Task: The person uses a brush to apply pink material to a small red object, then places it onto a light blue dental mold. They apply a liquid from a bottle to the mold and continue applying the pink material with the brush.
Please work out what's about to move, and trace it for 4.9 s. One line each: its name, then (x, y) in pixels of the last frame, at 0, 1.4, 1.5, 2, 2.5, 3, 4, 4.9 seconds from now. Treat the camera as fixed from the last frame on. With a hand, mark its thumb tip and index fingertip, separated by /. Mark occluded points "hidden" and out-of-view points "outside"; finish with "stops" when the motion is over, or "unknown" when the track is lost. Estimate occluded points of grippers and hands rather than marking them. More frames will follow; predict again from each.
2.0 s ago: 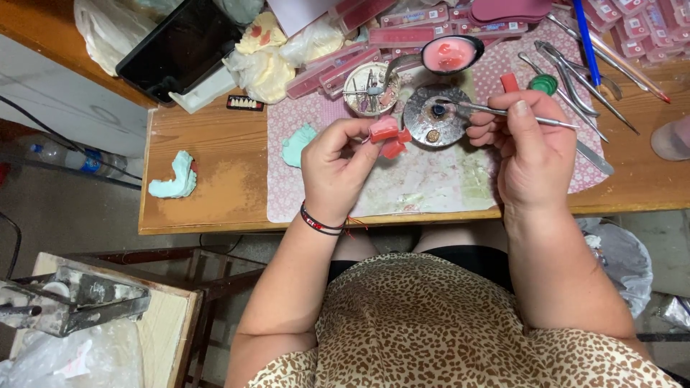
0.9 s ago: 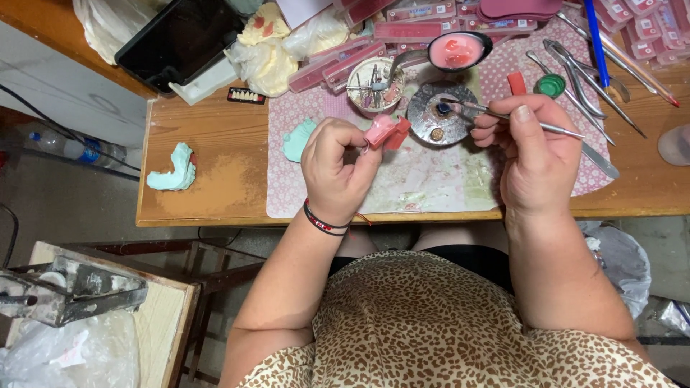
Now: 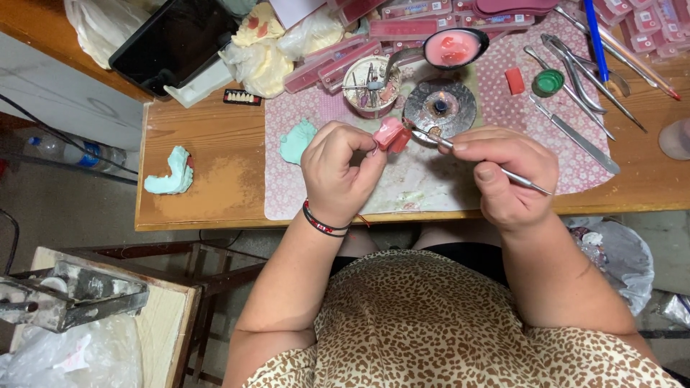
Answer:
metal wax spatula: (481, 161) (478, 159) (477, 161) (477, 166) (476, 157) (525, 98) (507, 108) (505, 113)
left hand: (380, 138)/(371, 149) (378, 140)/(370, 150) (379, 138)/(370, 151) (377, 141)/(371, 150) (378, 140)/(370, 150) (376, 144)/(367, 145) (374, 132)/(372, 118) (375, 133)/(385, 126)
right hand: (482, 167)/(458, 151) (480, 164)/(460, 150) (477, 168)/(457, 153) (471, 174)/(453, 160) (484, 168)/(464, 151) (527, 95)/(510, 80) (508, 96)/(494, 97) (510, 102)/(495, 102)

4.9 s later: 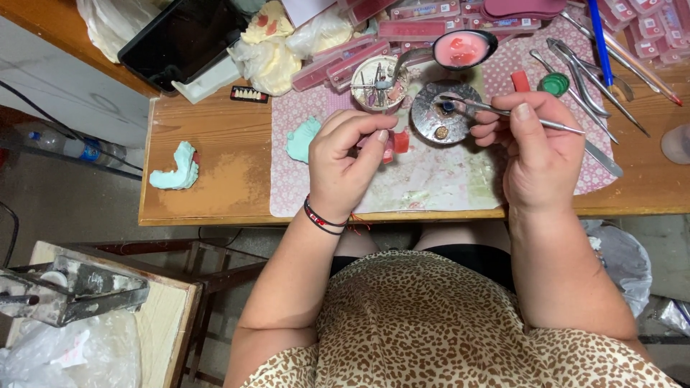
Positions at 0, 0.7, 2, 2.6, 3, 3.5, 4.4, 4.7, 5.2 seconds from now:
metal wax spatula: (511, 114) (514, 116) (473, 152) (478, 152) (484, 149) (487, 149) (500, 148) (497, 150) (505, 149)
right hand: (517, 103)/(501, 103) (519, 104)/(506, 104) (480, 153)/(460, 146) (481, 149)/(462, 144) (486, 146)/(469, 143) (490, 142)/(474, 140) (503, 144)/(490, 139) (498, 145)/(484, 144) (513, 145)/(496, 140)

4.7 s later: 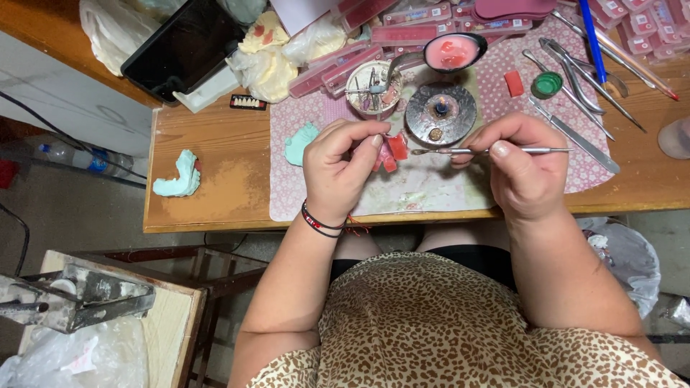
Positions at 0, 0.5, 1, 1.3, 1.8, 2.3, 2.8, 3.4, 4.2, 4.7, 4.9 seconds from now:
red and pink wax denture: (391, 151) (393, 154) (393, 155) (392, 157) (396, 158) (394, 155) (385, 150) (381, 140) (385, 140) (421, 146) (423, 146)
metal wax spatula: (491, 150) (498, 148) (482, 151) (479, 152) (470, 157) (488, 150) (485, 156) (529, 79) (444, 151) (481, 116) (481, 115)
left hand: (376, 137)/(385, 129) (380, 140)/(389, 132) (380, 139)/(389, 135) (379, 141)/(388, 134) (384, 144)/(395, 139) (380, 139)/(389, 132) (370, 134)/(376, 125) (367, 132)/(370, 125) (369, 132)/(368, 124) (400, 151)/(404, 141) (395, 156)/(403, 150)
right hand: (491, 145)/(477, 143) (506, 144)/(489, 140) (487, 146)/(470, 144) (487, 149)/(468, 143) (471, 156)/(454, 149) (493, 143)/(471, 140) (487, 152)/(469, 147) (524, 72)/(511, 67) (402, 173)/(427, 158) (430, 136)/(462, 141) (435, 136)/(451, 145)

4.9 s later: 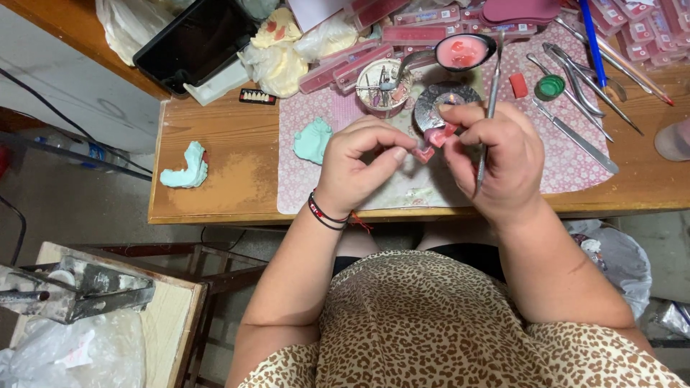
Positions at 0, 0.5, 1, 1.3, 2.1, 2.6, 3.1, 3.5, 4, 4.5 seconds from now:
red and pink wax denture: (433, 141) (433, 145) (407, 112) (406, 110) (410, 111) (413, 112) (415, 114) (414, 113) (418, 117) (421, 118)
metal wax spatula: (491, 112) (482, 113) (511, 111) (514, 113) (516, 117) (507, 129) (483, 146) stops
left hand: (406, 150)/(414, 144) (419, 161)/(420, 154) (393, 133)/(395, 130) (392, 130)/(394, 125) (394, 130)/(395, 126) (396, 131)/(397, 127) (400, 134)/(401, 129) stops
right hand: (445, 132)/(461, 140) (443, 136)/(461, 139) (515, 101)/(497, 99) (511, 104)/(499, 102) (517, 105)/(500, 106) (511, 124)/(492, 117) (486, 148)/(467, 138) (486, 149)/(467, 137) (493, 142)/(472, 132) (495, 145)/(473, 135)

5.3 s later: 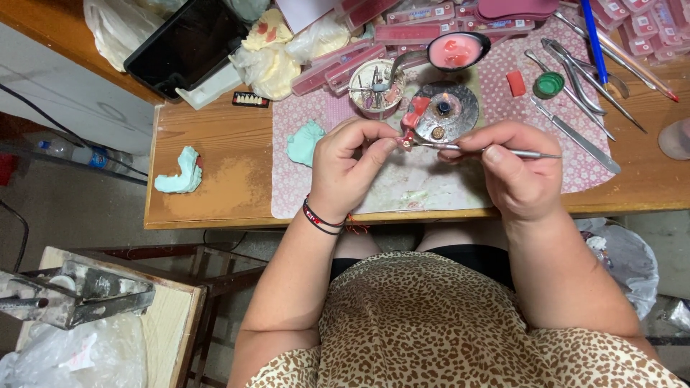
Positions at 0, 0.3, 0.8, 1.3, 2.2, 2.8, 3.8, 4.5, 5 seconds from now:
red and pink wax denture: (412, 121) (411, 121) (409, 121) (404, 115) (420, 137) (434, 151) (417, 163) (393, 134) (382, 142)
metal wax spatula: (482, 150) (478, 149) (484, 138) (545, 81) (498, 111) (490, 118) (471, 115) (502, 111) (504, 110)
left hand: (391, 139)/(393, 136) (393, 139)/(395, 134) (395, 138)/(398, 137) (384, 134)/(387, 128) (396, 152)/(399, 147) (410, 163)/(421, 161) (413, 160)/(419, 127) (369, 125)/(379, 123) (366, 119)/(373, 125)
right hand: (483, 149)/(466, 141) (479, 154)/(462, 143) (488, 140)/(468, 128) (541, 73)/(527, 63) (461, 148)/(478, 121) (454, 155)/(476, 142) (434, 158)/(459, 135) (499, 105)/(483, 92) (507, 98)/(496, 100)

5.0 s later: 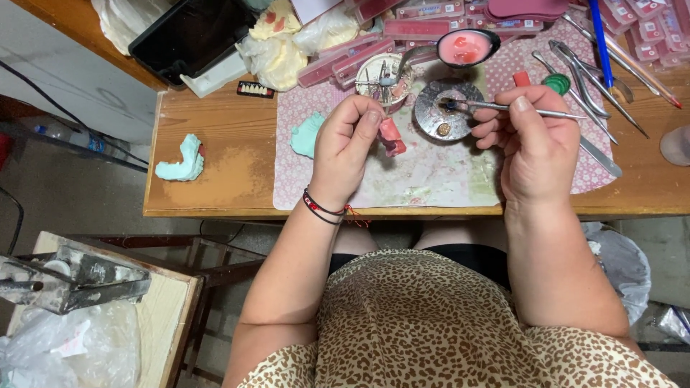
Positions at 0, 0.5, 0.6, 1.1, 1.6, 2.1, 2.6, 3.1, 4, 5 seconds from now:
red and pink wax denture: (390, 136) (404, 110) (407, 97) (384, 87) (403, 106) (406, 119) (407, 125) (405, 127) (408, 120) (409, 116)
metal wax spatula: (512, 109) (519, 109) (523, 108) (522, 107) (524, 107) (489, 138) (488, 138) (492, 140) (524, 101) (519, 104)
left hand: (375, 112)/(382, 119) (396, 76)/(398, 87) (405, 59)/(404, 77) (378, 55)/(388, 72) (399, 70)/(404, 87) (404, 84)/(404, 97) (404, 90)/(408, 100) (404, 92)/(408, 102) stops
right hand: (516, 97)/(505, 98) (523, 96)/(508, 99) (525, 96)/(510, 100) (530, 94)/(511, 96) (528, 94)/(513, 98) (499, 134)/(482, 132) (500, 134)/(484, 130) (502, 134)/(485, 132) (536, 86)/(516, 91) (531, 92)/(510, 95)

